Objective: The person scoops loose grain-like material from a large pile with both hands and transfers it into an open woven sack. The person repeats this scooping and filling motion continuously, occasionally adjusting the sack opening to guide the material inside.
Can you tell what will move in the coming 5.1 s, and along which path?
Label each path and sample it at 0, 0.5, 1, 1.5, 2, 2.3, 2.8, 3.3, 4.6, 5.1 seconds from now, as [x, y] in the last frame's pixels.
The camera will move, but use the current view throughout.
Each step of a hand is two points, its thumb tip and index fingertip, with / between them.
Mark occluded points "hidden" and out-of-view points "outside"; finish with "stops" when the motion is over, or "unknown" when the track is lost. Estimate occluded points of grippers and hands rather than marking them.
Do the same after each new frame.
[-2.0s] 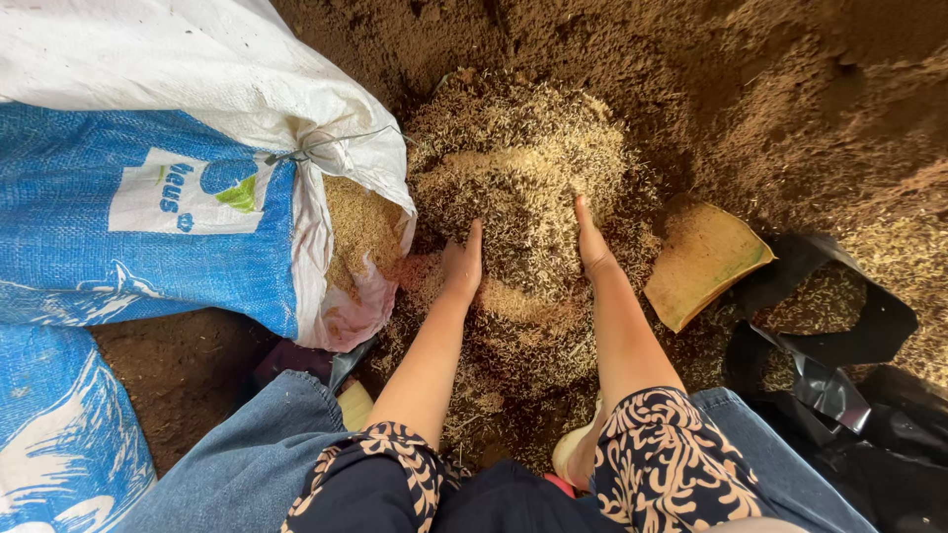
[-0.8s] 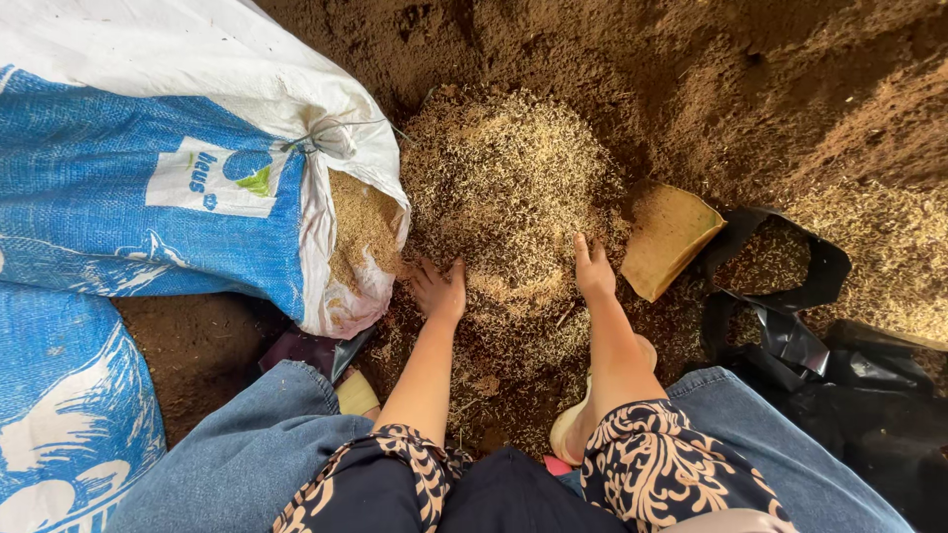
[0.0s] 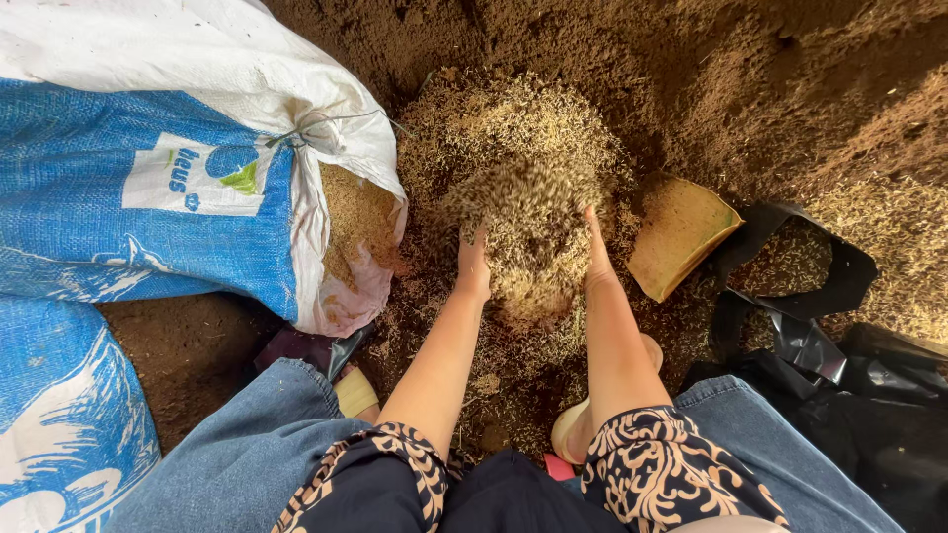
left hand: [485, 223]/[461, 237] [486, 216]/[468, 215] [526, 235]/[472, 236] [449, 203]/[418, 207] [430, 188]/[399, 195] [436, 190]/[421, 191] [463, 194]/[451, 212] [502, 202]/[496, 183] [454, 194]/[431, 202] [506, 187]/[507, 187]
right hand: [588, 210]/[592, 221] [586, 191]/[606, 192] [531, 231]/[577, 230] [585, 159]/[597, 159] [585, 144]/[607, 149] [586, 131]/[592, 150] [557, 157]/[556, 155] [573, 189]/[583, 143] [553, 135]/[570, 150] [551, 151]/[570, 157]

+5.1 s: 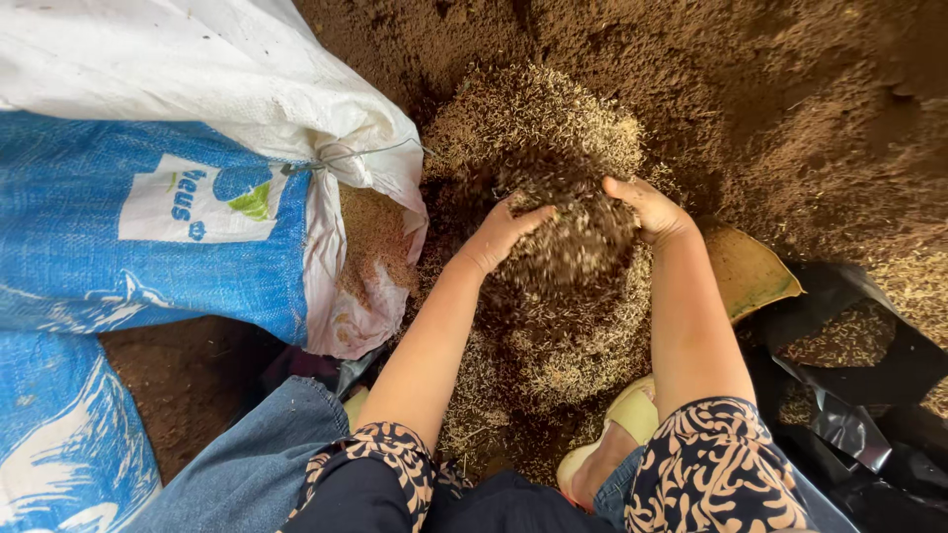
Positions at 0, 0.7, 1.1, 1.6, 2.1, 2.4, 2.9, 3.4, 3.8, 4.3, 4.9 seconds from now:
pile of soil and rice husk mixture: [560, 230] [544, 241] [533, 225] stops
left hand: [547, 211]/[544, 205] [537, 274]/[527, 250] [353, 227]/[296, 218] [295, 216]/[247, 198] [341, 230]/[325, 220] [348, 232]/[343, 223] [398, 223]/[417, 213] [527, 226]/[531, 222] [402, 267]/[356, 238] [369, 255]/[341, 251] [354, 245]/[356, 231]
right hand: [602, 180]/[616, 180] [581, 237]/[586, 222] [374, 242]/[351, 219] [324, 166]/[328, 131] [343, 186]/[351, 160] [356, 209]/[357, 195] [423, 193]/[418, 196] [558, 186]/[554, 180] [366, 239]/[359, 218] [372, 223]/[361, 201] [375, 224]/[372, 210]

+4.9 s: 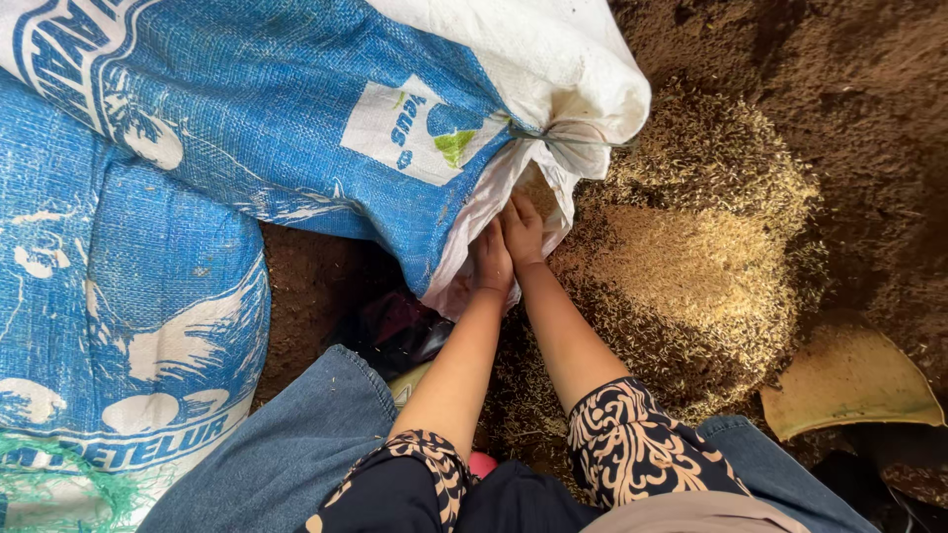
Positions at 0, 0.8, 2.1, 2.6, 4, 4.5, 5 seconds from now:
pile of soil and rice husk mixture: [689, 259] [689, 259] [692, 275] [714, 283] [710, 276] [684, 271] [680, 261]
left hand: [493, 218]/[493, 204] [679, 278]/[667, 250] [653, 209]/[633, 205] [715, 283]/[689, 234] [727, 261]/[717, 234] [652, 206]/[598, 177] [667, 206]/[609, 191]
right hand: [507, 202]/[507, 187] [764, 266]/[745, 263] [799, 238]/[761, 221] [785, 295]/[814, 249] [763, 256]/[805, 225] [825, 226]/[823, 223] [748, 200]/[766, 208]

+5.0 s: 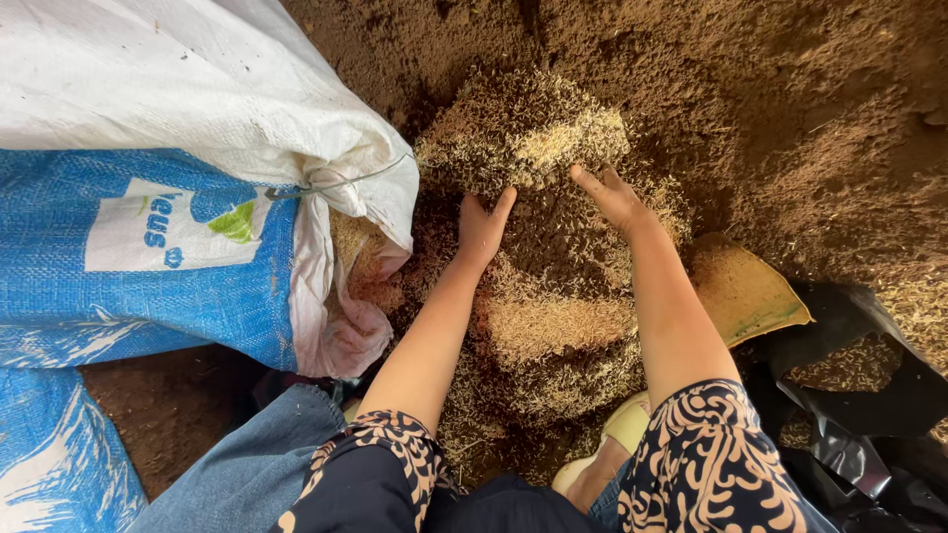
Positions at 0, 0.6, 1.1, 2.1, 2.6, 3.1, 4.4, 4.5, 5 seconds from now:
pile of soil and rice husk mixture: [551, 237] [566, 243] [573, 258] [553, 283] [559, 260] [546, 258] [548, 247] [549, 248] [554, 239]
left hand: [512, 191]/[471, 188] [551, 209]/[543, 197] [566, 224]/[557, 207] [562, 376]/[571, 329] [528, 243]/[532, 221] [474, 217]/[437, 200] [486, 209]/[437, 188] [496, 202]/[445, 185] [525, 190]/[494, 201]
right hand: [571, 166]/[609, 163] [606, 211]/[648, 171] [623, 237]/[636, 209] [579, 364]/[574, 316] [591, 233]/[591, 209] [622, 192]/[635, 180] [604, 170]/[641, 159] [586, 167]/[623, 162] [568, 178]/[596, 178]

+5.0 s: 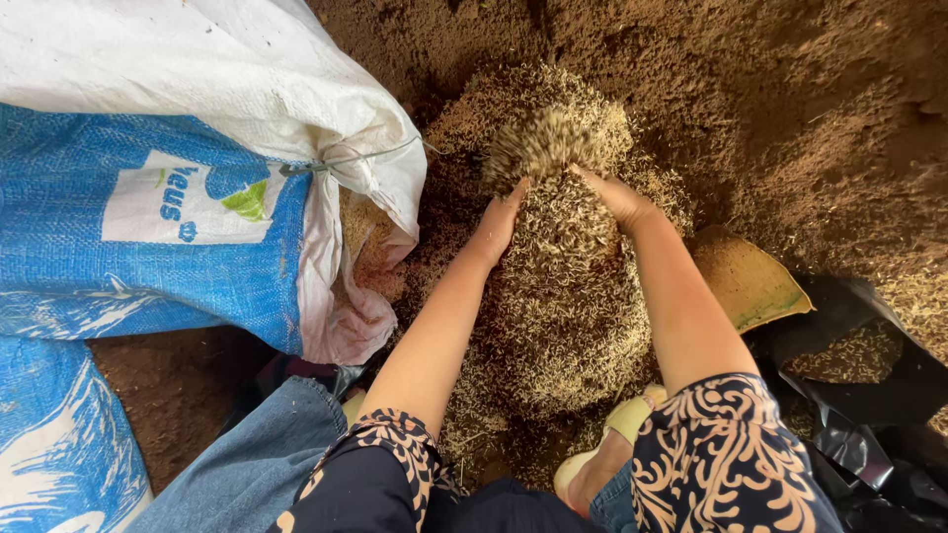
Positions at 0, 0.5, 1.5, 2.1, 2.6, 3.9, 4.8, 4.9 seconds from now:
pile of soil and rice husk mixture: [555, 230] [575, 246] [543, 234] [544, 216] [558, 236] [545, 261] [529, 231] [529, 231]
left hand: [527, 180]/[496, 193] [566, 224]/[563, 205] [471, 139]/[432, 145] [512, 156]/[486, 157] [545, 217]/[542, 205] [509, 252]/[501, 229] [355, 242]/[345, 228] [337, 234]/[324, 221]
right hand: [570, 167]/[597, 170] [641, 228]/[632, 200] [611, 123]/[635, 124] [547, 130]/[576, 137] [593, 210]/[598, 187] [524, 235]/[516, 220] [389, 249]/[376, 242] [371, 212]/[355, 187]

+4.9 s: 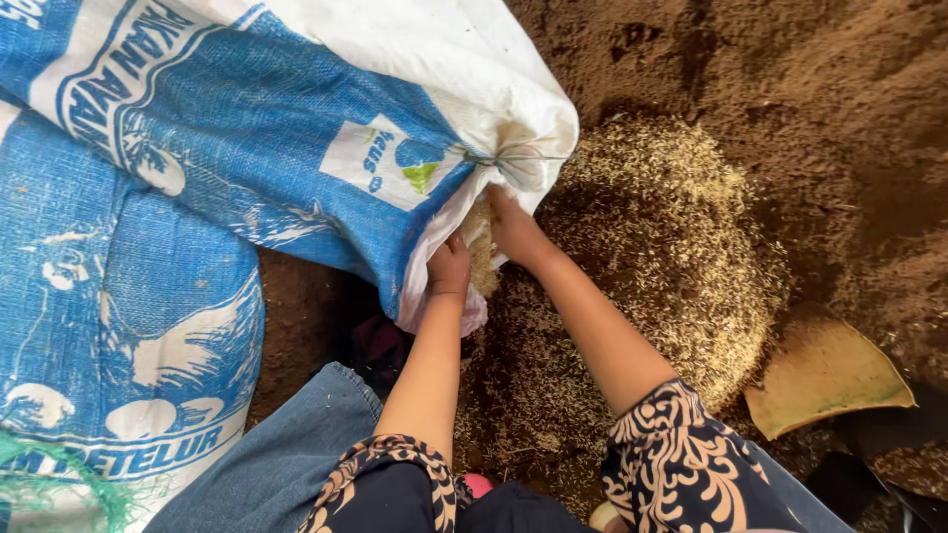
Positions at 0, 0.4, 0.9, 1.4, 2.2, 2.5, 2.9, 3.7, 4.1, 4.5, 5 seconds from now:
left hand: [455, 232]/[446, 218] [458, 234]/[451, 220] [464, 241]/[459, 232] [510, 236]/[500, 213] [500, 256]/[471, 222] [488, 247]/[468, 229] [479, 254]/[463, 239] [504, 243]/[486, 221] [652, 248]/[641, 204] [494, 281]/[472, 255] [483, 231]/[463, 208]
right hand: [500, 218]/[489, 193] [471, 187]/[474, 168] [465, 205]/[471, 188] [517, 206]/[500, 212] [487, 199]/[495, 158] [500, 221]/[499, 195] [477, 213]/[480, 180] [516, 224]/[503, 218] [667, 198]/[651, 203] [530, 253]/[514, 242] [511, 245]/[510, 217]

